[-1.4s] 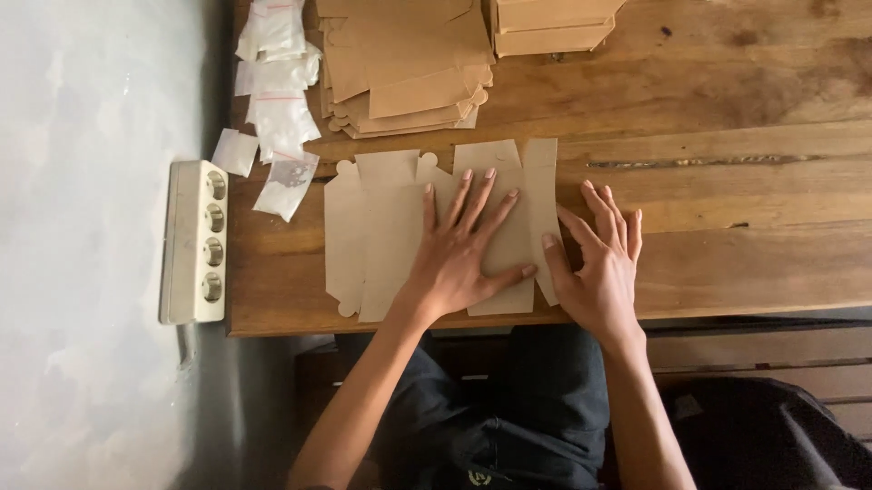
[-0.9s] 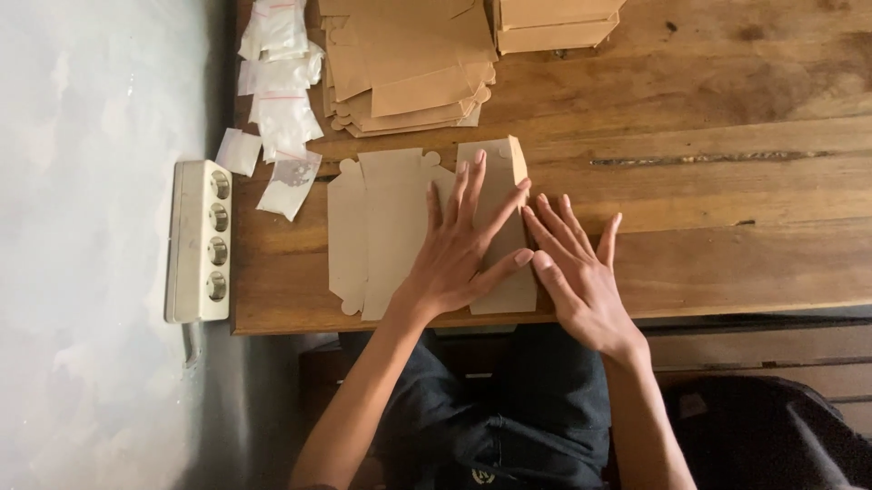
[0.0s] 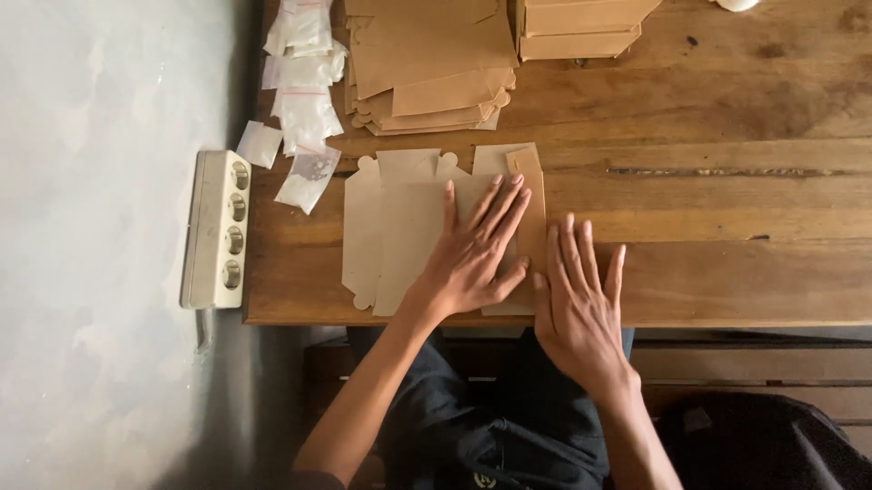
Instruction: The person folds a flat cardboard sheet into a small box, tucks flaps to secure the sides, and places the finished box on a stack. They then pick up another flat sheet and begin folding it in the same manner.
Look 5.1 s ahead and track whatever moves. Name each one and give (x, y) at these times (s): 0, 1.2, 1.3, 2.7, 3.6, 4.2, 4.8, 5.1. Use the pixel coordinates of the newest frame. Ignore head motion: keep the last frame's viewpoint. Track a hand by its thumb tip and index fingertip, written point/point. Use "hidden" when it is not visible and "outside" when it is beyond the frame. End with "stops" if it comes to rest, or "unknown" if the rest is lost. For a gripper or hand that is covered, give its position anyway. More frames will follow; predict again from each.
left hand: (524, 264)/(529, 192) (526, 246)/(529, 188) stops
right hand: (538, 278)/(549, 227) (540, 215)/(566, 168) (540, 235)/(564, 186) (541, 214)/(565, 164) (537, 206)/(561, 159) (537, 211)/(558, 162) (540, 262)/(560, 213) (537, 219)/(564, 171)

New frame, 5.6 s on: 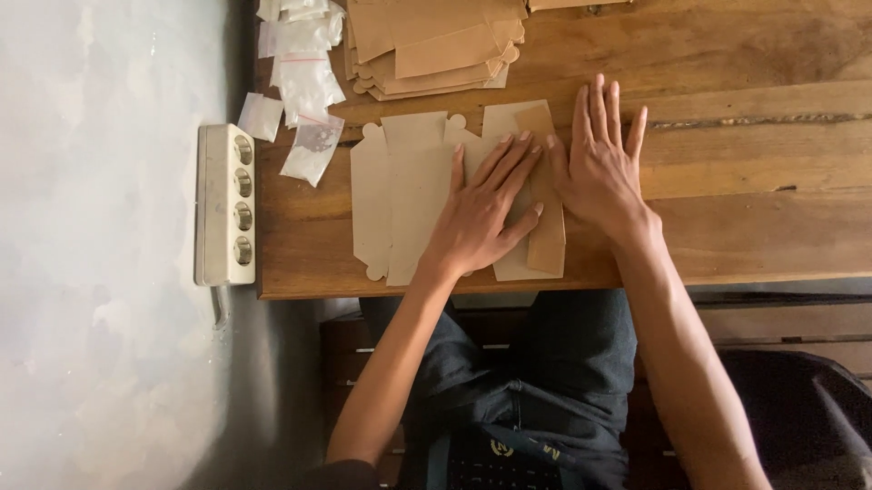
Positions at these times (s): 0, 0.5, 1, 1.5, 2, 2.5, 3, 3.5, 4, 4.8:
flat die-cut cardboard box sheet: (456, 193) (454, 194) (455, 195) (456, 193) (452, 194) (455, 193) (454, 192) (454, 193) (457, 195) (501, 204)
left hand: (541, 207)/(537, 148) (537, 208)/(538, 149) (540, 209)/(539, 150) (541, 205)/(538, 149) (538, 208)/(537, 150) (539, 206)/(537, 149) (540, 205)/(536, 149) (539, 208)/(538, 150) (538, 205)/(538, 150) (418, 288)/(471, 286)
right hand: (550, 136)/(585, 85) (551, 221)/(580, 165) (550, 198)/(578, 142) (551, 130)/(590, 77) (556, 228)/(586, 164) (555, 191)/(588, 133) (552, 133)/(593, 78) (557, 221)/(595, 154) (551, 200)/(591, 134) (596, 195)/(600, 183)

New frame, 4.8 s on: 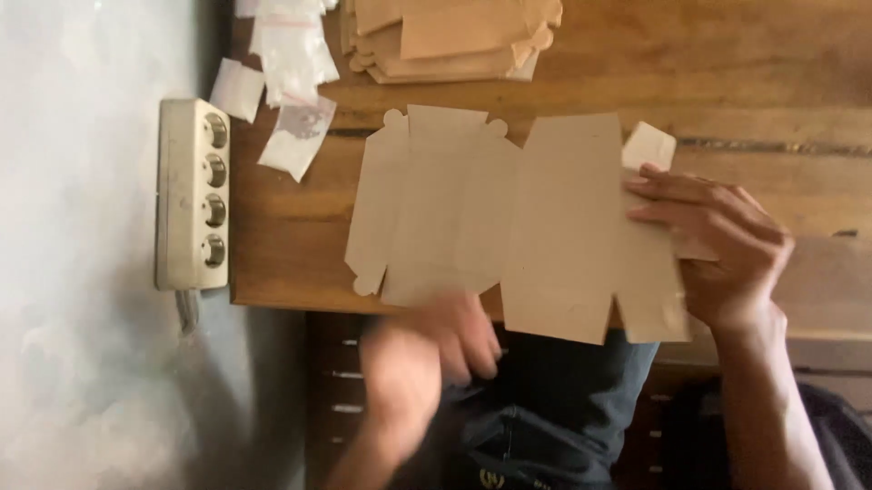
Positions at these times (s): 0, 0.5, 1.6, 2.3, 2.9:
flat die-cut cardboard box sheet: (515, 220) (500, 201) (476, 211) stops
left hand: (407, 334)/(472, 330) (517, 288)/(495, 210) (566, 275)/(535, 156) (570, 291)/(578, 165) (580, 262)/(576, 167)
right hand: (630, 224)/(639, 212) (623, 220)/(615, 205) (576, 245)/(576, 208) (593, 241)/(591, 220) (592, 249)/(633, 183)

